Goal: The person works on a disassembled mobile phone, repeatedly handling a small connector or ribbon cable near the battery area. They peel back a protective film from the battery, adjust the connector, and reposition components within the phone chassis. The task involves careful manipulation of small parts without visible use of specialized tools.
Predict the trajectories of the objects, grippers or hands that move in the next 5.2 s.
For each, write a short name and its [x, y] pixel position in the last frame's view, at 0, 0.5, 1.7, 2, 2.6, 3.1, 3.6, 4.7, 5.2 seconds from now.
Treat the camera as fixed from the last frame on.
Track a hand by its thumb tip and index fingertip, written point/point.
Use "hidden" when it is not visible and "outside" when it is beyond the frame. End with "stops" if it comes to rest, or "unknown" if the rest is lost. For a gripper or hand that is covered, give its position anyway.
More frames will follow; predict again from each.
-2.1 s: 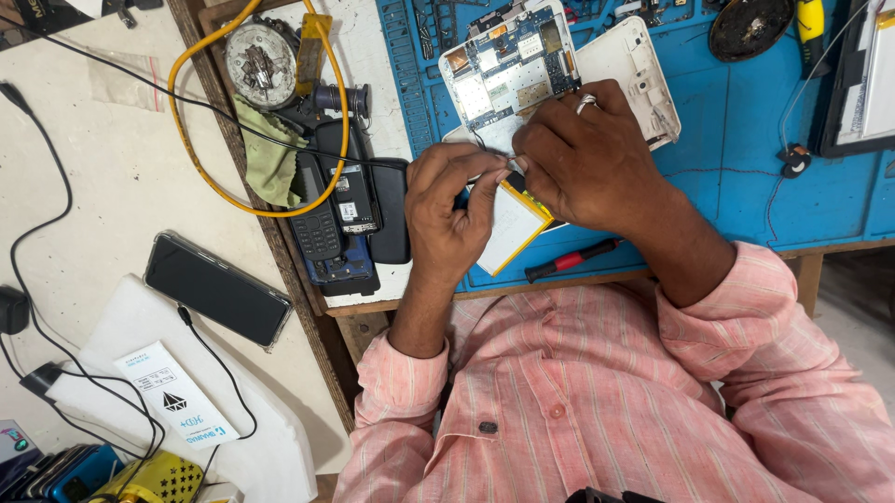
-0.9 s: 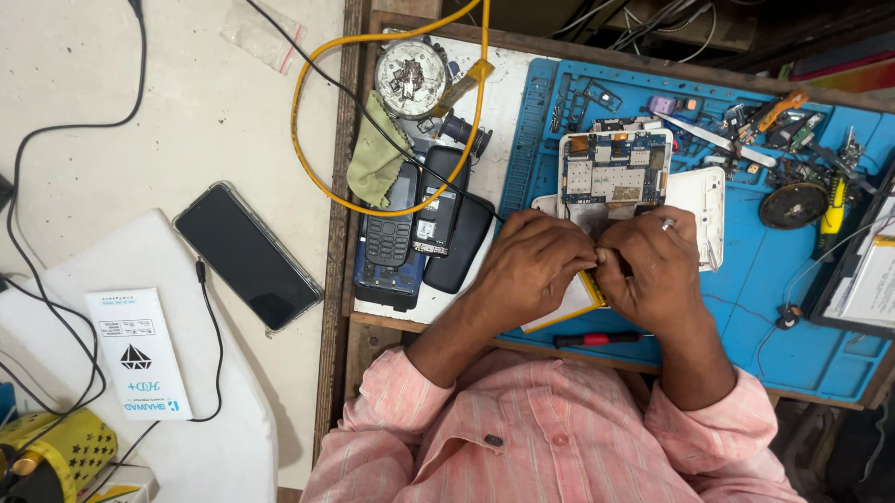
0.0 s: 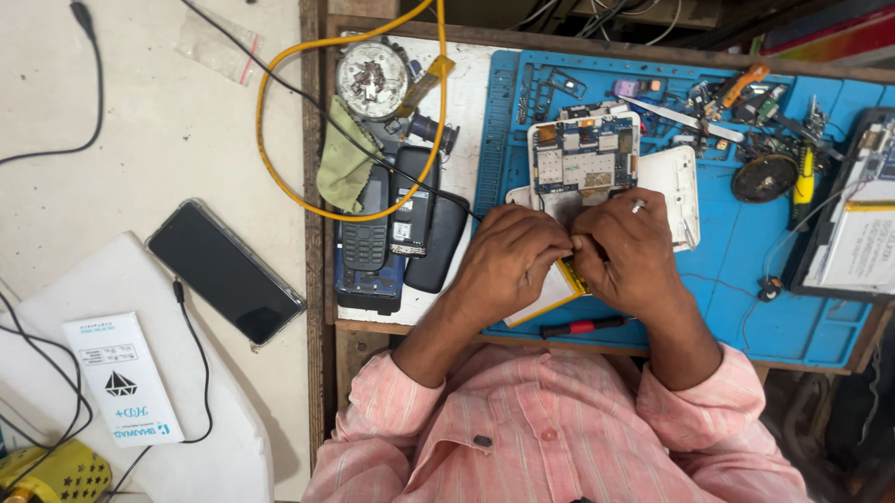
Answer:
white battery with yellow edges: [551, 288] [561, 290] [564, 288] [564, 288] [564, 287] [565, 287] stops
thin black cable: [345, 134] [360, 138] [366, 139] stops
left hand: [560, 248]/[563, 242] [571, 248]/[569, 243] [576, 243]/[574, 241] stops

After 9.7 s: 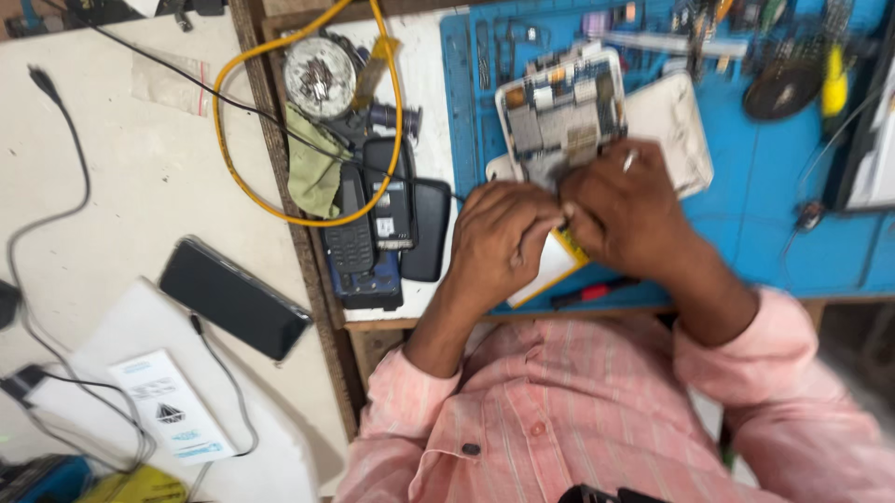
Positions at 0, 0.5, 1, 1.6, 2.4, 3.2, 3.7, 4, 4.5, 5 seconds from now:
thin black cable: [313, 145] [301, 160] [308, 149] [305, 142] [309, 147] [309, 150] [311, 155] [313, 155] [313, 154] [313, 147]

